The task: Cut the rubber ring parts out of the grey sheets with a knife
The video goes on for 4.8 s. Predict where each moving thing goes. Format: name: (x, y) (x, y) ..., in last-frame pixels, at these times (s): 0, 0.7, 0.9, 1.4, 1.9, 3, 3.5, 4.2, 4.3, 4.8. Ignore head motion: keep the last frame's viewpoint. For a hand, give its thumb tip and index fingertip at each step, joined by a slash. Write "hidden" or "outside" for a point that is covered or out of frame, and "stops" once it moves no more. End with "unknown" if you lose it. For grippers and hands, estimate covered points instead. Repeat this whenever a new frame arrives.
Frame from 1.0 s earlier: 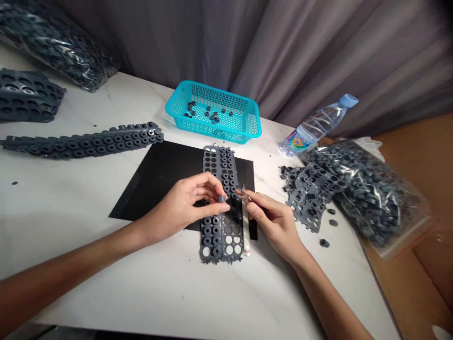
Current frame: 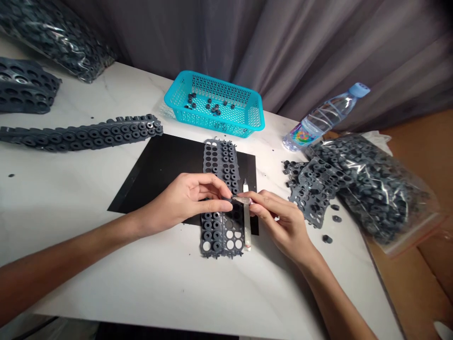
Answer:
left hand: (234, 208)/(229, 199) (233, 206)/(230, 200) (234, 207)/(231, 201) (234, 207)/(224, 200) (234, 205)/(224, 200) (234, 214)/(227, 211) (233, 215)/(226, 210) stops
right hand: (251, 206)/(238, 197) (252, 207)/(238, 195) (251, 206)/(238, 194) (252, 207)/(238, 193) (253, 207)/(239, 192) (250, 211)/(234, 208) (249, 212)/(232, 200) stops

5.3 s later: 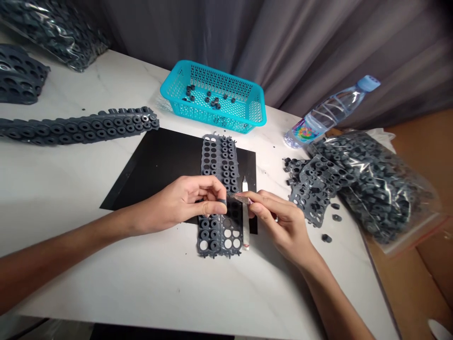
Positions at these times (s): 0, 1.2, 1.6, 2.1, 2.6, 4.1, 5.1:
pink-handled cutter: (248, 201) (270, 206) (352, 182) (355, 190) (379, 184) (283, 178) (278, 177)
white pen-style craft knife: (246, 217) (246, 217) (246, 217) (246, 217) (246, 217) (246, 217) (239, 223)
grey rubber sheet of rings: (219, 195) (219, 195) (219, 195) (219, 195) (219, 195) (212, 193) (203, 191)
left hand: (228, 209)/(221, 206) (231, 212)/(223, 197) (224, 195)/(222, 190) (219, 193)/(218, 171) (218, 192)/(221, 169) (214, 198)/(214, 178) (215, 186)/(221, 183)
right hand: (251, 203)/(235, 197) (229, 203)/(233, 208) (321, 172)/(320, 186) (346, 186)/(351, 192) (359, 180)/(372, 186) (280, 178)/(274, 180) (257, 196)/(246, 184)

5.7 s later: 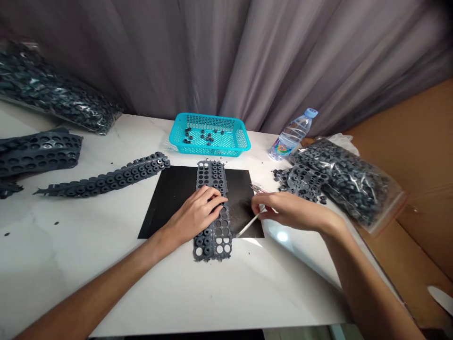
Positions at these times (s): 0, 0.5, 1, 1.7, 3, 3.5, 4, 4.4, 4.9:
white pen-style craft knife: (249, 224) (272, 196) (262, 209) (260, 211) stops
right hand: (261, 214)/(260, 219) (249, 185)/(241, 194) (232, 202)/(233, 205) stops

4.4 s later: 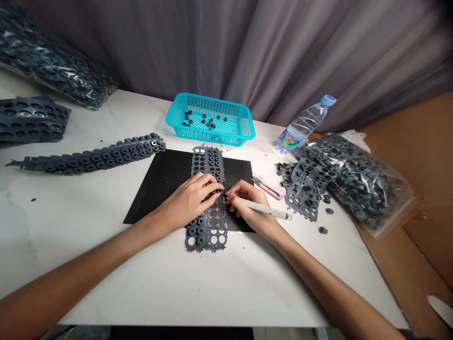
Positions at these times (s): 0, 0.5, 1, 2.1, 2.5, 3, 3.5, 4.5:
white pen-style craft knife: (260, 208) (260, 207) (260, 207) (274, 198) (268, 203) (259, 210) (265, 208) (257, 208)
small grey rubber ring: hidden hidden hidden (217, 182) (215, 183) (215, 146) hidden hidden
left hand: (219, 194)/(224, 190) (219, 193)/(225, 190) (219, 194)/(225, 191) (217, 181)/(224, 180) (215, 181)/(226, 181) (216, 141)/(223, 146) (216, 143)/(222, 145) (214, 199)/(217, 196)
right hand: (230, 195)/(230, 198) (229, 195)/(229, 198) (229, 196)/(230, 197) (245, 181)/(244, 183) (240, 186)/(240, 187) (236, 191)/(234, 194) (237, 191)/(235, 192) (224, 198)/(226, 199)

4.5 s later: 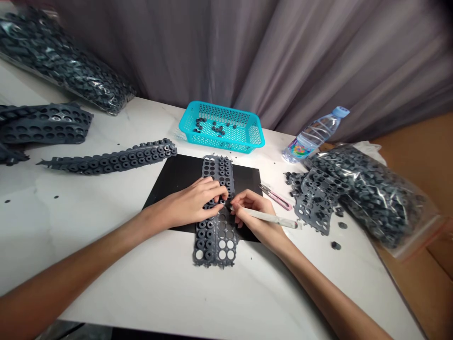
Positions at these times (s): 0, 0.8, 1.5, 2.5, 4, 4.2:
white pen-style craft knife: (266, 217) (264, 217) (263, 225) (265, 224) (260, 229) (268, 220)
right hand: (233, 206)/(234, 206) (233, 206)/(234, 210) (232, 210)/(233, 215) (233, 210)/(230, 211) (230, 211)/(232, 216) (235, 206)/(236, 208)

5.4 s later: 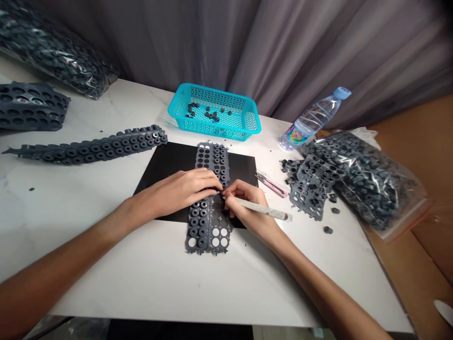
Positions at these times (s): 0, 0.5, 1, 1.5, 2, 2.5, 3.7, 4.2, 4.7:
white pen-style craft knife: (259, 208) (255, 212) (261, 207) (259, 206) (259, 208) (253, 213) (263, 233) (252, 230) (253, 226)
left hand: (216, 192)/(224, 193) (217, 186)/(216, 188) (216, 188)/(220, 190) (217, 191)/(220, 190) (218, 193)/(220, 190) (219, 188)/(216, 192) (226, 186)/(237, 186) (228, 190)/(238, 184) (228, 195)/(236, 185)
right hand: (226, 197)/(225, 199) (225, 199)/(229, 205) (228, 194)/(228, 195) (226, 195)/(225, 196) (226, 196)/(226, 197) (225, 197)/(228, 204) (250, 187)/(237, 191) (239, 193)/(241, 190) (238, 194)/(238, 190)

